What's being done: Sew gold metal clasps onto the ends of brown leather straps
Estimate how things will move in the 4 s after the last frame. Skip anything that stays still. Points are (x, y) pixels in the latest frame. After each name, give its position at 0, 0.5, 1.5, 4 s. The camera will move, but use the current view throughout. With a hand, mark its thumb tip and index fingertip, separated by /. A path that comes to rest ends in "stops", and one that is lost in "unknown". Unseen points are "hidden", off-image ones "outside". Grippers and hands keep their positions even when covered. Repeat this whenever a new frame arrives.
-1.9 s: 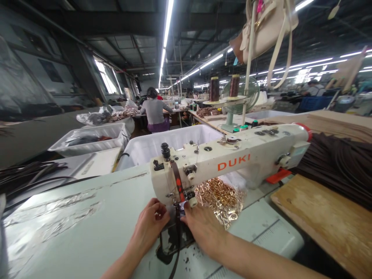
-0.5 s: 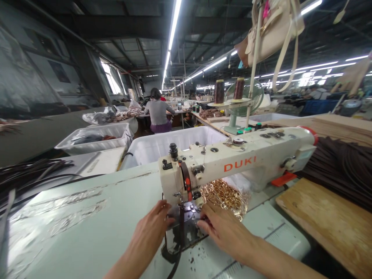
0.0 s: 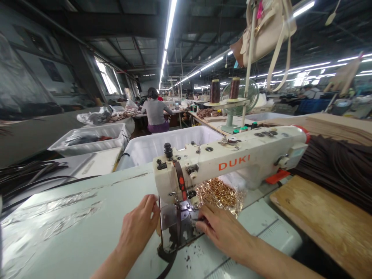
brown leather strap: (178, 240) (181, 233) (186, 239) (187, 249)
left hand: (157, 206)/(160, 208) (177, 240)/(178, 213) (172, 246)/(186, 223) outside/(187, 228)
right hand: (198, 223)/(199, 222) (197, 224)/(199, 221) (193, 225)/(191, 226) unknown

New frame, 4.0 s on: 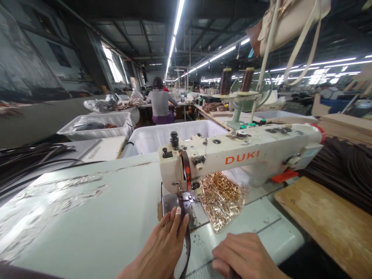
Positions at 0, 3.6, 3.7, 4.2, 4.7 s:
brown leather strap: (187, 236) (186, 220) (185, 221) (187, 226) (186, 220)
left hand: (180, 265)/(188, 217) (185, 247)/(189, 222) (185, 246)/(189, 222) (180, 238)/(187, 223) (192, 248)/(188, 220)

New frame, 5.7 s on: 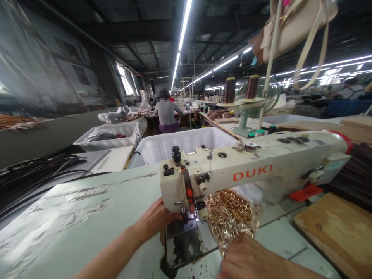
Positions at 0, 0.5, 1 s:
left hand: (185, 216)/(188, 213) (183, 215)/(190, 209) (164, 231)/(183, 217)

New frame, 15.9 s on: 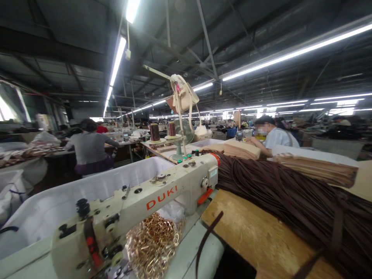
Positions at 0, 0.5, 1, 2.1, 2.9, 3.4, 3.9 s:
brown leather strap: (305, 268) outside outside hidden hidden hidden hidden

